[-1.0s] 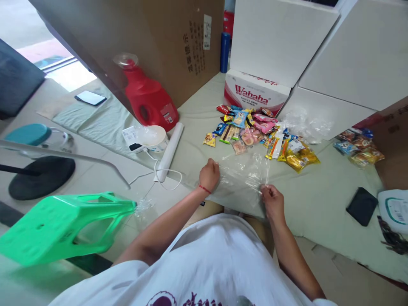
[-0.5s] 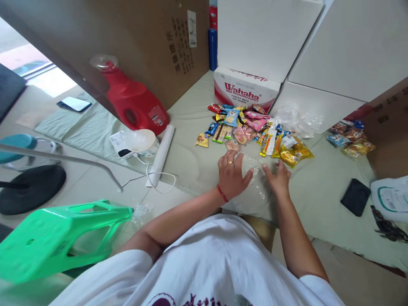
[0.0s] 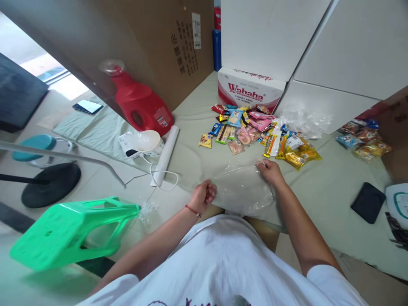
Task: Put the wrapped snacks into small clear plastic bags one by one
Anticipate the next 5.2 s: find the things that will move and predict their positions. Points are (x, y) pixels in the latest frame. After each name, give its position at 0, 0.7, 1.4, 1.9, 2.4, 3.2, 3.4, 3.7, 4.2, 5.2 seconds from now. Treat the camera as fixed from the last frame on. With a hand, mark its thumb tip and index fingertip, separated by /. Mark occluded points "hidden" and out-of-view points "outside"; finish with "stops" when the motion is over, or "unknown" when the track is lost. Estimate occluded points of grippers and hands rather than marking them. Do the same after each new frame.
clear plastic bag: (244, 189) (244, 185) (244, 179) (245, 187) (250, 183) (246, 187) (245, 187) (247, 187) (244, 188) (242, 188)
small pink wrapped snack: (244, 136) (244, 136) (244, 136) (244, 136) (244, 136) (261, 156) (238, 185) (243, 184) stops
small pink wrapped snack: (252, 133) (252, 133) (252, 133) (252, 133) (252, 133) (252, 133) (252, 133) (252, 133) (254, 145) (241, 178)
left hand: (211, 178)/(214, 189) (219, 182)/(213, 190) (230, 171)/(232, 165) (222, 169)/(224, 162) (226, 171)/(229, 161) (227, 173)/(229, 161) (224, 170)/(228, 161) stops
right hand: (257, 163)/(260, 169) (249, 158)/(254, 162) (257, 174)/(254, 165) (285, 202)/(278, 199) (230, 223)/(223, 211) (253, 154)/(254, 151) (236, 191)/(232, 183) (254, 152)/(247, 148) (252, 149)/(256, 148) (242, 186)/(239, 172)

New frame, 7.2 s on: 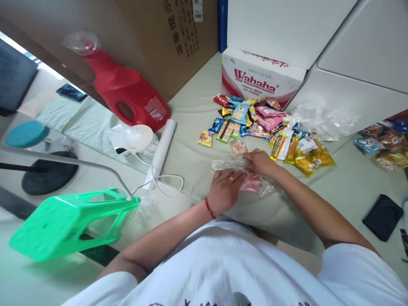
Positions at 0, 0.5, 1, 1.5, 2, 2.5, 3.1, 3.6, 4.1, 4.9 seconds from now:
clear plastic bag: (245, 178) (244, 185) (241, 189) (250, 187) (251, 188) (250, 191) (285, 198) (369, 163) (374, 146) (377, 155)
small pink wrapped snack: (251, 185) (252, 187) (241, 188) (245, 186) (249, 185) (249, 186) (281, 194) (368, 163) (373, 146) hidden
small pink wrapped snack: (251, 182) (250, 185) (241, 187) (250, 184) (250, 186) (250, 188) (285, 195) (371, 162) (375, 145) hidden
left hand: (235, 184)/(244, 179) (240, 194)/(248, 189) unknown
right hand: (247, 166)/(245, 160) (250, 186)/(244, 183) (246, 203)/(237, 194) (256, 196)/(246, 189) (264, 191)/(262, 191) (259, 194)/(255, 193) (290, 201)/(289, 193) (383, 154)/(375, 157) (398, 139)/(390, 136) (259, 170)/(260, 174)

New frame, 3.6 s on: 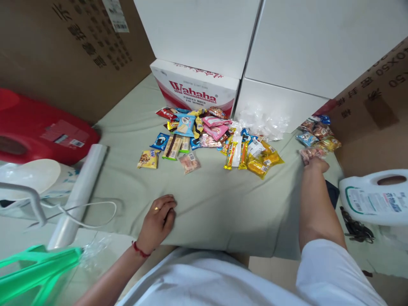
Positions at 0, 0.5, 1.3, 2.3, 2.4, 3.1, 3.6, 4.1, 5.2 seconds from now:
clear plastic bag: (310, 155) (310, 140) (305, 148) stops
small pink wrapped snack: (310, 155) (309, 140) hidden hidden hidden hidden hidden hidden hidden
small pink wrapped snack: (310, 154) (309, 140) hidden hidden hidden hidden hidden hidden hidden
clear plastic bag: hidden hidden (192, 197) (194, 216) (191, 212) (193, 206) (186, 210) (189, 228) (193, 208)
left hand: (172, 211)/(178, 207) (173, 210)/(178, 209) (181, 206)/(181, 197) (180, 202)/(184, 207) (180, 200)/(183, 208) (173, 189)/(177, 200) (168, 214)/(173, 212) (180, 216)/(183, 212) (180, 205)/(180, 205)
right hand: (317, 146)/(312, 149) (322, 133)/(317, 130) (202, 190)/(209, 191) (213, 200)/(220, 199) (206, 204)/(212, 199) (205, 224)/(207, 213) (174, 214)/(180, 213) (179, 215)/(188, 210) (194, 208)/(202, 205)

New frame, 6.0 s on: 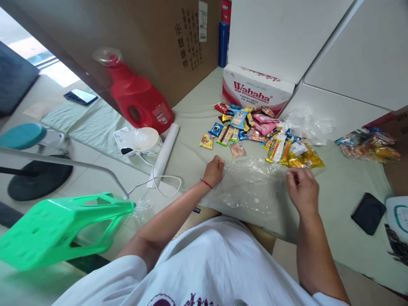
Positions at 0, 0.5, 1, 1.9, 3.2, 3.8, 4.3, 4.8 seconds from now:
clear plastic bag: (253, 183) (253, 186) (247, 183) (245, 191) (243, 187) (243, 172) (237, 178) (244, 181)
light blue snack packet: (239, 118) (239, 118) (239, 118) (234, 123) (244, 181) stops
left hand: (222, 161)/(221, 164) (221, 173)/(225, 169) (233, 171)/(235, 166) (240, 183)/(237, 169) (216, 206)/(221, 204) (214, 157)/(217, 151) (237, 187)/(241, 183) (222, 172)/(218, 168)
right hand: (281, 175)/(279, 174) (228, 198)/(222, 184) (227, 203)/(215, 199) (238, 137)/(234, 126) (260, 217)/(257, 216) (255, 159)/(257, 157) (248, 181)/(238, 179) (249, 192)/(236, 187)

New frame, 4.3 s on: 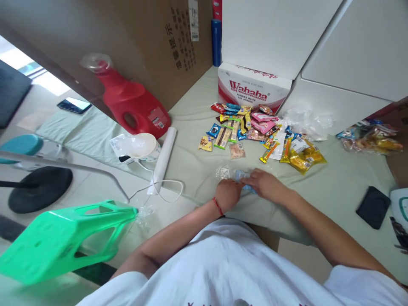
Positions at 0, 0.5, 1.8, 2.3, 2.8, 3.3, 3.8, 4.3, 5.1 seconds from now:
clear plastic bag: (239, 178) (246, 182) (268, 184) (361, 164) (359, 148) stops
light blue snack packet: (244, 181) (243, 182) (268, 184) (361, 164) (359, 148) stops
clear plastic bag: hidden hidden hidden hidden hidden (291, 119) (284, 121) (251, 179) (246, 181)
left hand: (239, 188)/(243, 184) (223, 174)/(219, 170) (268, 211)/(277, 202) (235, 185)/(242, 184) (230, 187)/(235, 184) (230, 189)/(235, 189) (226, 192)/(231, 196) (245, 178)/(247, 179) (230, 182)/(227, 183)
right hand: (250, 182)/(240, 180) (252, 193)/(238, 188) (280, 190)/(273, 183) (377, 160)/(374, 160) unknown

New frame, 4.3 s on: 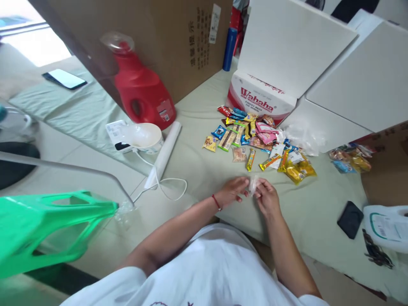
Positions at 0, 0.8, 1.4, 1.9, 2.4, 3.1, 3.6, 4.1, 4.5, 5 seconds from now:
clear plastic bag: (254, 184) (249, 185) (249, 199) (251, 203) (252, 195) (255, 185) (256, 199) (250, 196) (251, 191) (248, 191)
left hand: (249, 182)/(248, 183) (236, 184)/(230, 185) (239, 190)/(231, 191) (249, 193)/(241, 192) unknown
right hand: (258, 182)/(258, 181) (273, 190)/(271, 190) (266, 189)/(264, 193) (267, 189)/(265, 192) (262, 197)/(257, 187) (280, 190)/(281, 185) (280, 183)/(278, 184) (239, 162)/(236, 164) (271, 150)/(266, 147) (263, 135)/(266, 128)

